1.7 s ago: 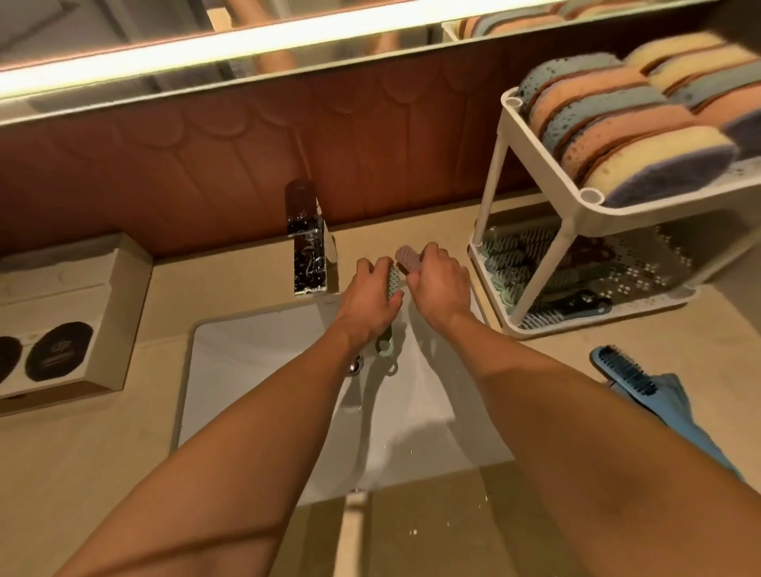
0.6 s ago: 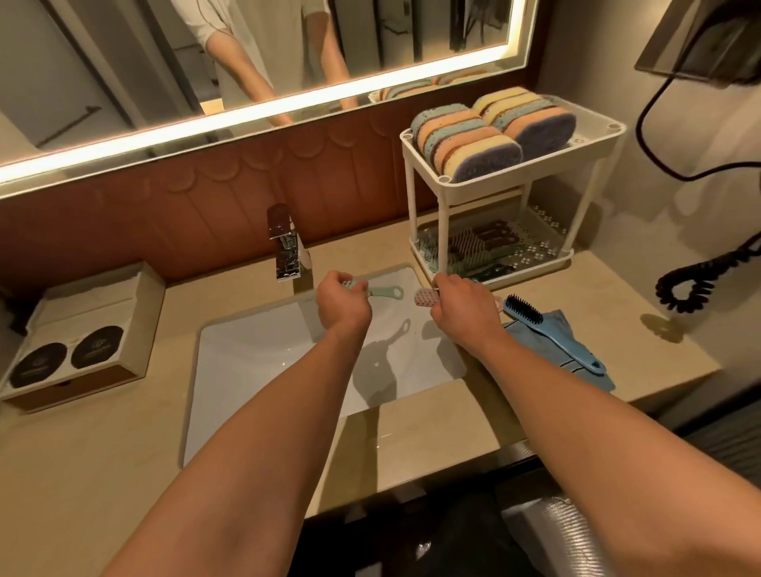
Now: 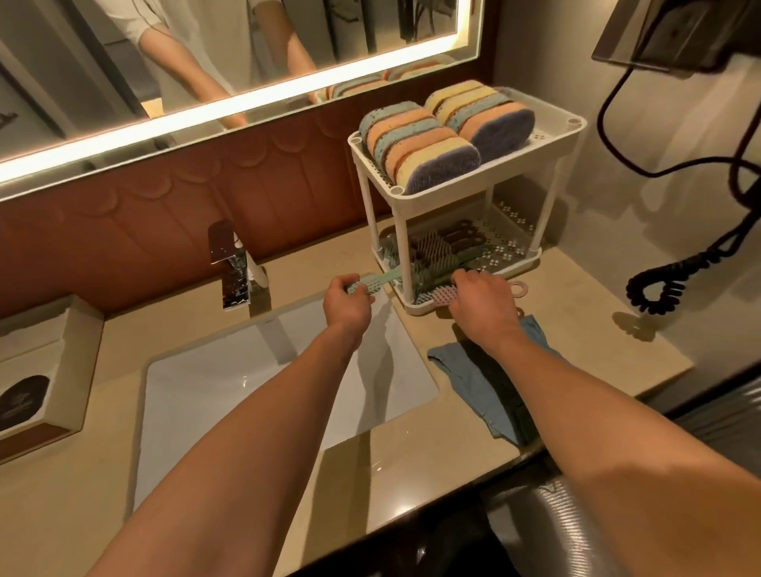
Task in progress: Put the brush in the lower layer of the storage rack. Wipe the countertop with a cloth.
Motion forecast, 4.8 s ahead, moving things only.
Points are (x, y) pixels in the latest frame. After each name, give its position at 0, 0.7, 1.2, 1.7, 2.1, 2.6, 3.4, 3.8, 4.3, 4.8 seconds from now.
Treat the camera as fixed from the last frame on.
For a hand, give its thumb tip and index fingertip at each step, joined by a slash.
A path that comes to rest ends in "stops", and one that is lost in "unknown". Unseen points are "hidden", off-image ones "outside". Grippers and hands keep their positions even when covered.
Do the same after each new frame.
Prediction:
light green brush: (379, 280) (436, 265) (447, 266) stops
pink brush: (478, 292) (486, 269) (490, 266) (492, 265) (487, 267) (482, 269) hidden hidden hidden hidden
blue brush with black bristles: (536, 337) (536, 337) (536, 337) (536, 337) (536, 337) (536, 337) hidden hidden (514, 331) (515, 335)
blue denim cloth: (490, 381) (490, 381) (490, 381) (490, 381) (490, 381) (490, 381) (490, 381) (490, 381) (506, 382) (510, 382)
left hand: (355, 285)/(354, 276) (414, 265)/(416, 267) (429, 268)/(428, 259) (430, 264)/(431, 265) (434, 262)/(437, 269) (424, 267)/(430, 271) (403, 274)/(416, 280) (411, 323)/(406, 312) (481, 358)/(478, 342) (489, 357)/(495, 335)
right hand: (461, 295)/(459, 284) (470, 271)/(471, 268) (473, 271)/(473, 271) (476, 270)/(477, 269) (471, 272)/(474, 273) (469, 273)/(470, 278) (464, 283)/(457, 274) (461, 313)/(451, 299) (531, 356)/(530, 329) (540, 354)/(539, 332)

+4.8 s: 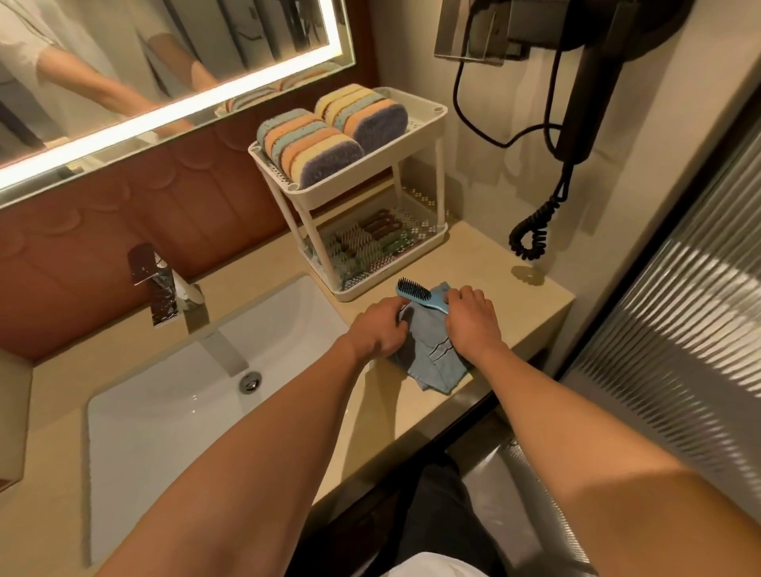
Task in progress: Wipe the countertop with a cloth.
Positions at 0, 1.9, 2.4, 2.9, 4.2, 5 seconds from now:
blue brush with black bristles: (435, 302) hidden (407, 214) (407, 214) (407, 214) hidden
blue denim cloth: (434, 343) (427, 354) (427, 354) (442, 350) (388, 386) (274, 465)

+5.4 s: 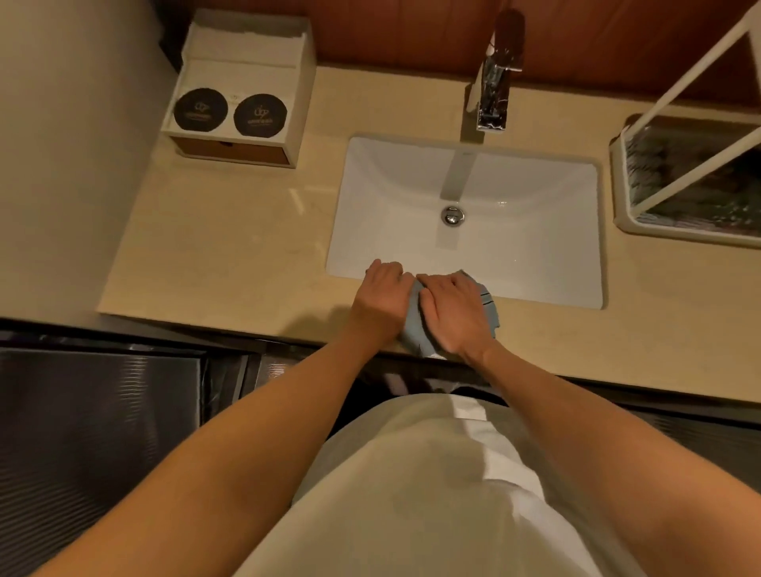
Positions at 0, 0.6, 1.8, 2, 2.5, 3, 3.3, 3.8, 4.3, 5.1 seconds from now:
blue denim cloth: (438, 313) (424, 302) (328, 283) (323, 263) (322, 227) (312, 218) (284, 217) (232, 204) (210, 203) (200, 268)
left hand: (396, 288)/(397, 286) (430, 318)/(414, 269) (292, 275)/(287, 238) (289, 252)/(283, 217) (291, 209)/(277, 180) (281, 202)/(263, 168) (240, 198)/(233, 169) (189, 198)/(172, 161) (162, 196)/(149, 163) (143, 270)/(133, 237)
right hand: (427, 288)/(423, 281) (438, 305)/(435, 278) (295, 282)/(306, 248) (291, 262)/(302, 226) (289, 219)/(294, 182) (277, 207)/(281, 173) (246, 205)/(248, 172) (181, 188)/(184, 159) (159, 193)/(163, 161) (149, 278)/(154, 241)

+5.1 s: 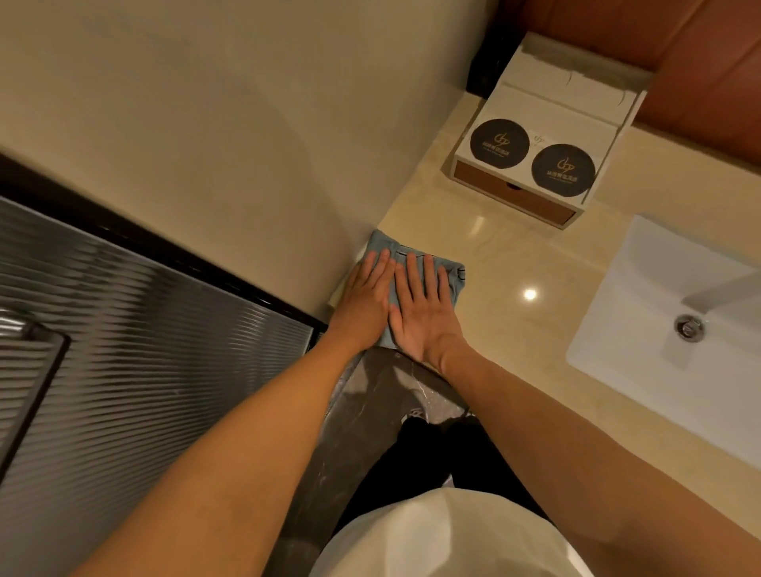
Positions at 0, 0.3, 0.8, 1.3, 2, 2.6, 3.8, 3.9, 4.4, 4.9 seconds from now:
blue denim cloth: (407, 288) (405, 300) (422, 319) (429, 326) (398, 300) (401, 299) (396, 298) (397, 296) (426, 316) (510, 322)
left hand: (387, 290)/(389, 254) (383, 300)/(388, 268) (402, 317)/(408, 282) (416, 327)/(420, 294) (391, 284)/(384, 271) (389, 310)/(380, 266) (380, 327)/(370, 287) (383, 324)/(373, 283) (409, 339)/(407, 296) (508, 346)/(500, 290)
right hand: (393, 301)/(404, 264) (386, 333)/(401, 286) (408, 385)/(423, 317) (421, 376)/(427, 325) (415, 295)/(403, 293) (416, 304)/(432, 289) (390, 339)/(390, 312) (389, 334)/(391, 299) (427, 357)/(432, 315) (531, 352)/(545, 313)

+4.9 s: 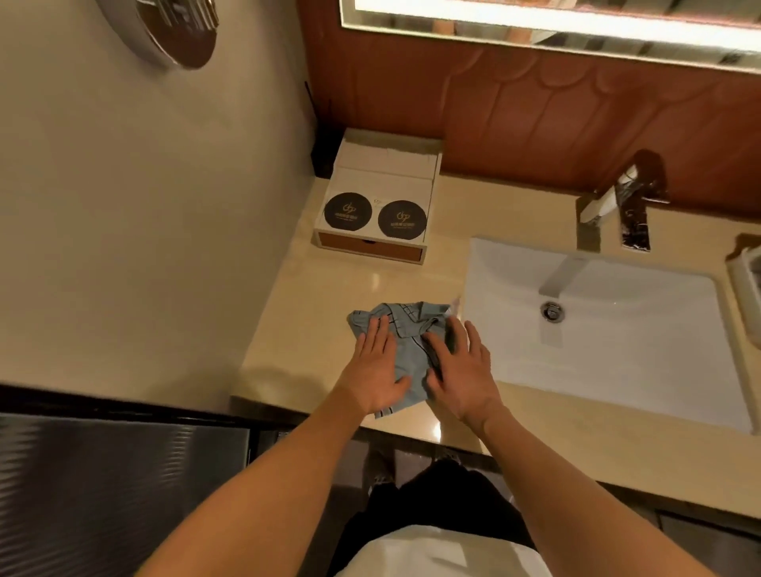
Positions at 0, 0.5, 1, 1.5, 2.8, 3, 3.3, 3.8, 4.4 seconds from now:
blue denim cloth: (404, 350) (444, 322) (477, 275) (485, 227) (482, 199) (491, 202) (529, 214) (550, 217) (556, 233)
left hand: (409, 372)/(389, 325) (449, 363)/(444, 313) (484, 301)/(470, 256) (487, 245)/(464, 210) (491, 193)/(472, 176) (502, 198)/(486, 177) (543, 209)/(529, 200) (570, 215)/(560, 204) (593, 239)/(576, 223)
right hand: (427, 370)/(429, 333) (459, 341)/(462, 320) (494, 281)/(496, 254) (493, 221)/(496, 198) (478, 210)/(487, 185) (490, 210)/(501, 193) (513, 248)/(542, 218) (531, 252)/(571, 229) (565, 259)/(591, 262)

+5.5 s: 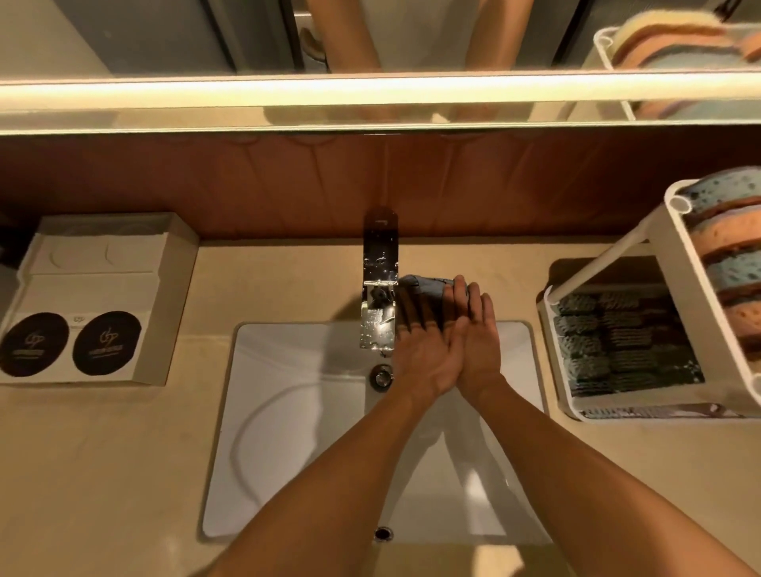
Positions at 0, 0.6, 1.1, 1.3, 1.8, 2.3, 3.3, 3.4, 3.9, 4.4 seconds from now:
blue denim cloth: (428, 305) (431, 299) (432, 281) (431, 280) (454, 274) (485, 273) (496, 324) (494, 332) (515, 401) (534, 454)
left hand: (461, 320)/(429, 308) (478, 301)/(433, 276) (466, 264)/(435, 250) (460, 257)/(437, 246) (484, 259)/(464, 248) (505, 266)/(497, 246) (536, 341)/(521, 316) (533, 348)/(523, 329) (553, 419)/(526, 395) (559, 473)/(550, 449)
right hand: (443, 333)/(450, 284) (457, 298)/(461, 281) (449, 287)/(458, 264) (426, 300)/(448, 260) (455, 295)/(480, 261) (477, 297)/(506, 268) (493, 365)/(524, 331) (486, 368)/(523, 338) (505, 425)/(532, 399) (557, 480)/(552, 466)

